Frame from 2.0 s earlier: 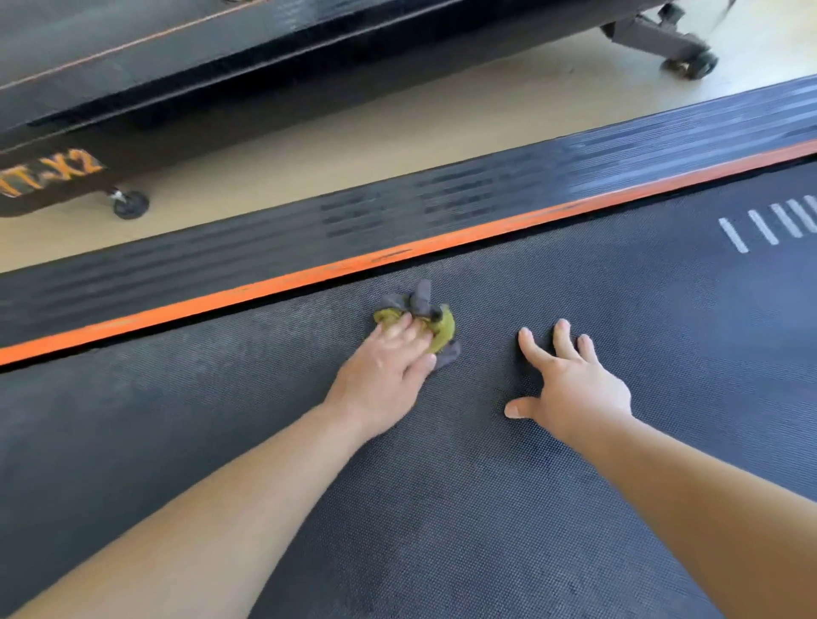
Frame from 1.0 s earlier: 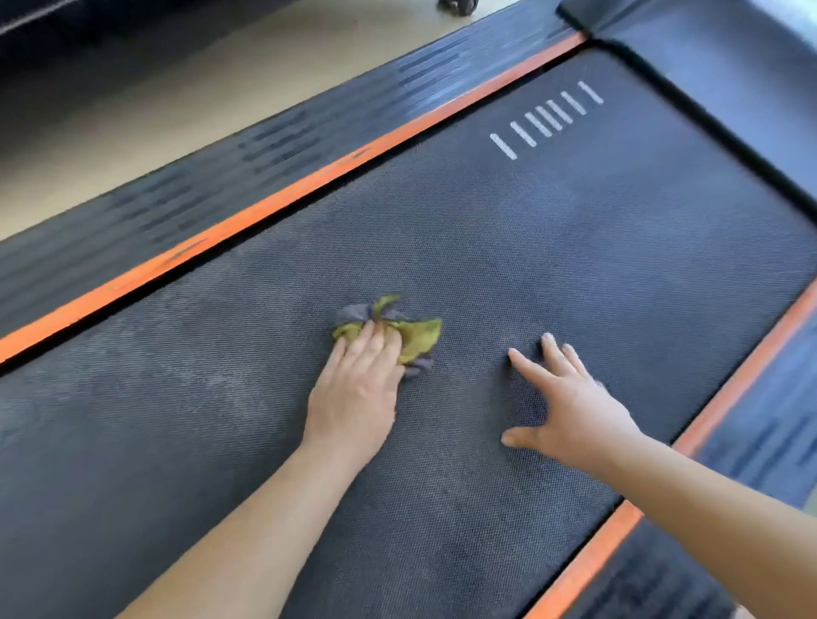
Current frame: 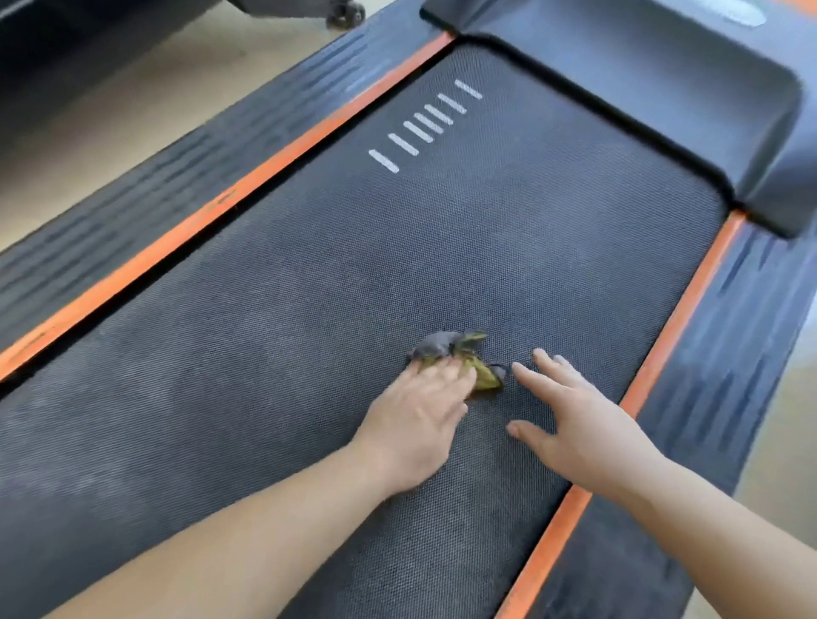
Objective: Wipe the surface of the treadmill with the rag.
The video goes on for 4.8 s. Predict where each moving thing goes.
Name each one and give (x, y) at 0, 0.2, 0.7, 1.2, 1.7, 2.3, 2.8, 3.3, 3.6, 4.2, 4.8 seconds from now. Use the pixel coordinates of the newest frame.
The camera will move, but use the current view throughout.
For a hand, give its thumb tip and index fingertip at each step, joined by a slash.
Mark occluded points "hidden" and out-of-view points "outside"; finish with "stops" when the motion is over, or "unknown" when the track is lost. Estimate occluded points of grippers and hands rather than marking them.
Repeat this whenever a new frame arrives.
green and gray rag: (454, 361) (415, 305) (474, 311) (564, 421) (562, 433) (540, 423) (569, 361) (513, 367) (481, 375) (522, 381) (414, 451)
left hand: (458, 394)/(464, 354) (425, 320)/(417, 285) (498, 343)/(492, 306) (554, 483)/(574, 449) (543, 470)/(559, 438) (514, 421)/(528, 391) (384, 395)/(377, 347) (344, 405)/(334, 352) stops
right hand: (505, 421)/(511, 354) (522, 425)/(530, 363) (576, 407)/(585, 361) (615, 447)/(601, 395) (632, 456)/(611, 394) (570, 442)/(580, 374) (534, 380)/(549, 339) (484, 397)/(496, 354) (471, 413)/(470, 371) (503, 414)/(510, 371) (414, 507)/(390, 456)

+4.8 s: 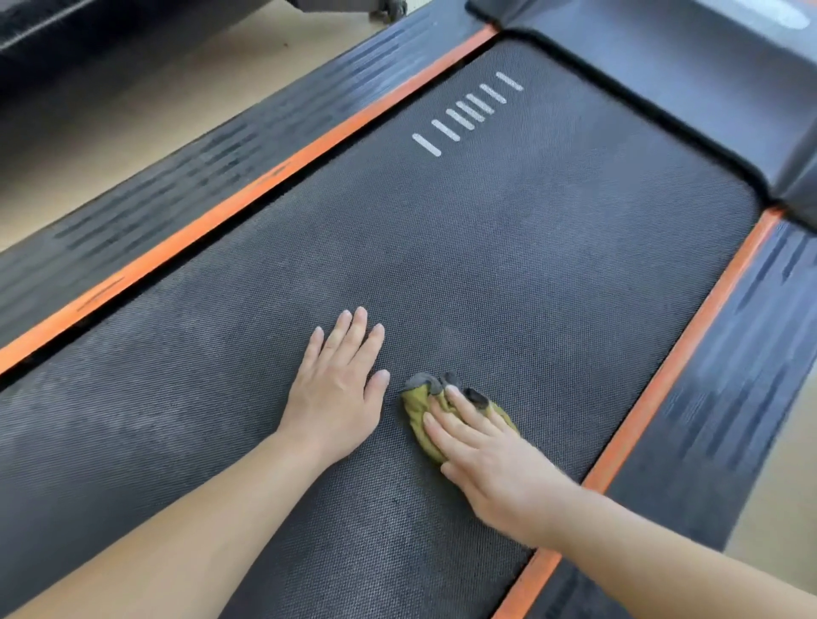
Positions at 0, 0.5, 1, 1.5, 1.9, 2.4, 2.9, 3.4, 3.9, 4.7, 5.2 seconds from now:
green and gray rag: (449, 412) (433, 417) (501, 406) (567, 367) (452, 408) (442, 341) (486, 357) (486, 370) (456, 377) (339, 339) (297, 370)
left hand: (382, 365)/(374, 318) (384, 370)/(392, 333) (401, 384)/(409, 342) (398, 376)/(407, 334) (382, 409)/(400, 364) (445, 364)/(449, 336) (505, 399)/(494, 361) (471, 392)/(483, 360) (436, 418)/(452, 395) (324, 385)/(336, 357) (329, 391)/(315, 356)
right hand: (450, 462)/(426, 417) (448, 451)/(428, 407) (513, 455)/(505, 413) (550, 407)/(551, 365) (454, 460)/(427, 415) (554, 408)/(529, 365) (563, 396)/(541, 355) (553, 384)/(546, 348) (529, 372)/(525, 335) (463, 342)/(457, 287) (372, 383)/(368, 292)

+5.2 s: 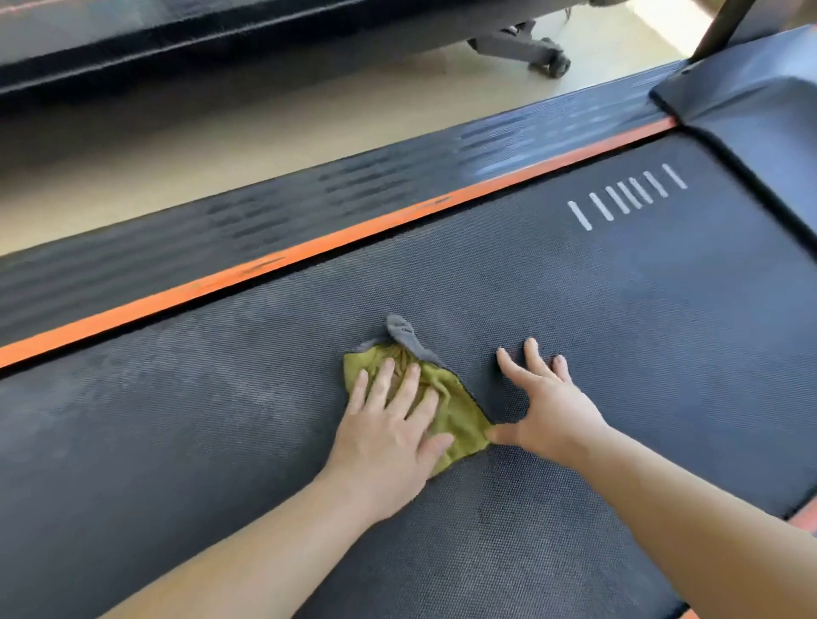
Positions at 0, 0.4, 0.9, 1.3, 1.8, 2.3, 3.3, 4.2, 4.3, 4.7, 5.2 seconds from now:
green and gray rag: (414, 398) (455, 373) (425, 296) (422, 293) (376, 281) (347, 332) (365, 340) (331, 339) (333, 339) (324, 301) (304, 290)
left hand: (446, 433)/(429, 388) (469, 408)/(484, 367) (438, 319)/(439, 284) (422, 313)/(427, 278) (405, 317)/(403, 281) (358, 377)/(367, 341) (345, 371)/(364, 334) (364, 399)/(363, 372) (354, 395)/(363, 367) (346, 350)/(362, 319) (315, 303)/(317, 281)
right hand: (480, 436)/(496, 344) (498, 464)/(505, 341) (500, 462)/(503, 342) (498, 461)/(502, 341) (495, 463)/(500, 341) (398, 440)/(413, 322) stops

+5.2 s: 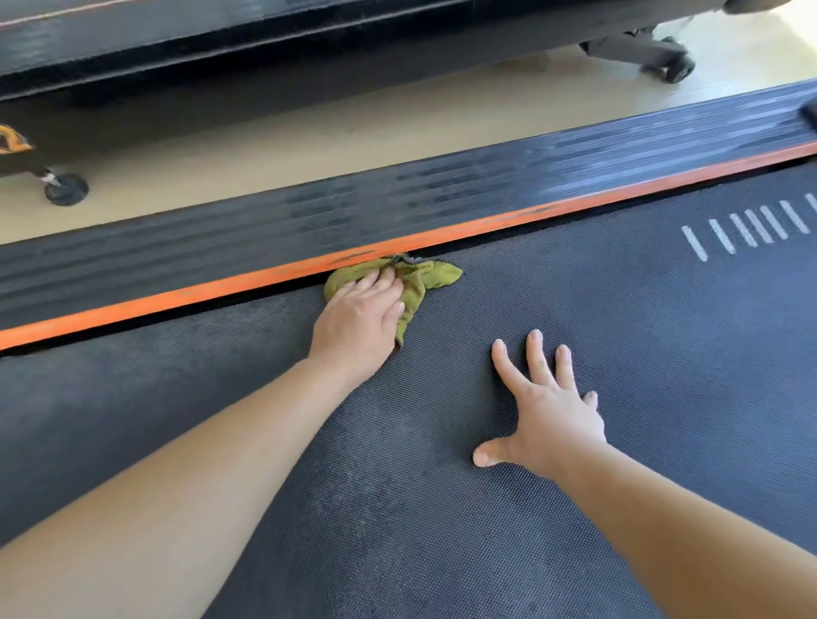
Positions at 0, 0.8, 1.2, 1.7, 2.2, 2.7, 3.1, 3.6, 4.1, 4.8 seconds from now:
green and gray rag: (388, 287) (421, 439) (309, 358) (329, 346) (326, 373) (270, 354) (217, 334) (270, 339) (397, 295) (244, 345)
left hand: (398, 303)/(400, 280) (423, 480)/(425, 458) (312, 376)/(299, 331) (339, 381)/(337, 339) (370, 426)/(356, 373) (289, 380)/(290, 339) (227, 354)/(217, 322) (299, 374)/(286, 340) (437, 319)/(424, 282) (278, 371)/(259, 347)
right hand: (469, 459)/(498, 335) (469, 456)/(494, 334) (442, 461)/(448, 329) (442, 459)/(452, 328) (425, 445)/(451, 324) (369, 435)/(378, 314) (370, 432)/(376, 314) (366, 437)/(375, 315) (442, 415)/(468, 305) (445, 418)/(469, 308)

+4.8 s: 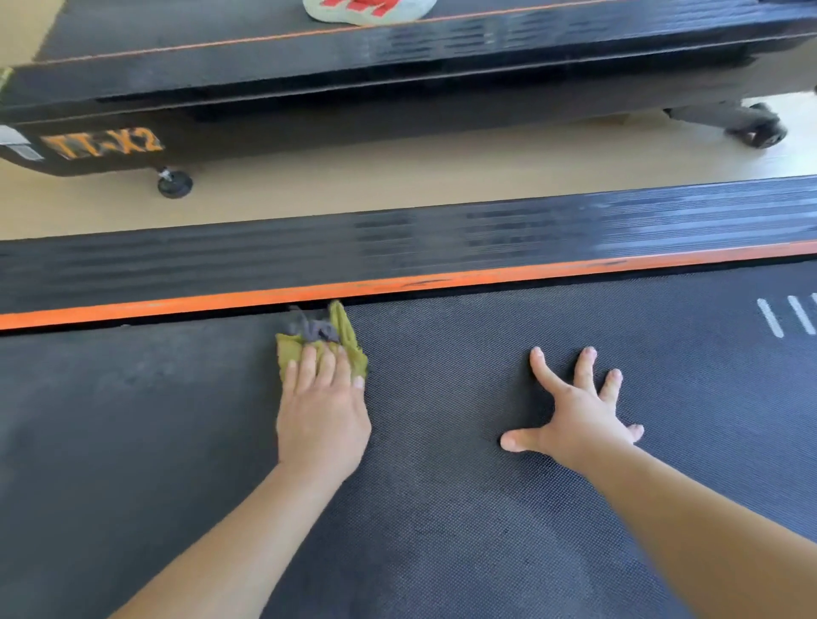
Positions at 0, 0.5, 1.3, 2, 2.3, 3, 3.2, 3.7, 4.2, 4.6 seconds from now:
green and gray rag: (322, 347) (339, 405) (308, 363) (337, 325) (382, 336) (483, 506) (405, 447) (440, 477) (467, 521) (496, 510)
left hand: (350, 376)/(331, 350) (361, 448)/(362, 400) (338, 399)/(329, 366) (366, 349)/(358, 331) (378, 368)/(376, 333) (498, 587)/(501, 527) (431, 502)/(415, 453) (460, 536)/(468, 475) (445, 565)/(482, 526) (487, 560)/(521, 509)
right hand: (496, 447)/(532, 346) (394, 457)/(404, 334) (350, 467)/(357, 344) (431, 458)/(458, 361) (435, 462)/(460, 363) (512, 574)/(533, 460) (545, 610)/(542, 467) (547, 599)/(546, 461) outside/(609, 523) outside

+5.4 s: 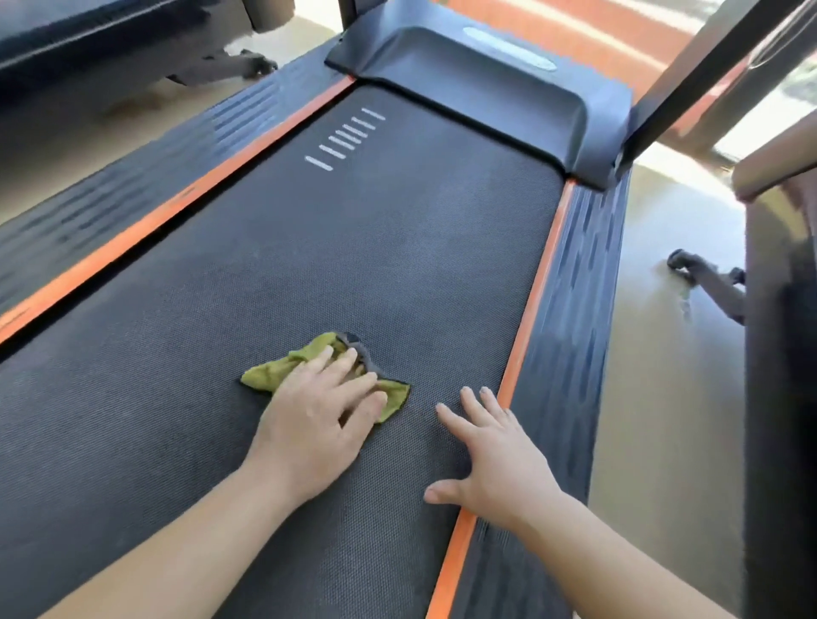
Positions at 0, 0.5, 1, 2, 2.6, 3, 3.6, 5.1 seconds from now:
green and gray rag: (328, 375) (325, 406) (339, 418) (421, 385) (415, 378) (505, 331) (474, 369) (409, 510)
left hand: (374, 402)/(373, 382) (357, 453)/(369, 413) (349, 455)/(369, 413) (439, 423)/(451, 387) (333, 413)/(315, 362) (324, 419)/(312, 364) (312, 454)/(298, 400) (381, 552)/(403, 502)
right hand: (419, 490)/(434, 392) (419, 478)/(437, 398) (400, 505)/(423, 396) (504, 428)/(494, 380) (396, 424)/(393, 371) (473, 365)/(485, 332) (463, 416)/(451, 384) (441, 453)/(411, 429)

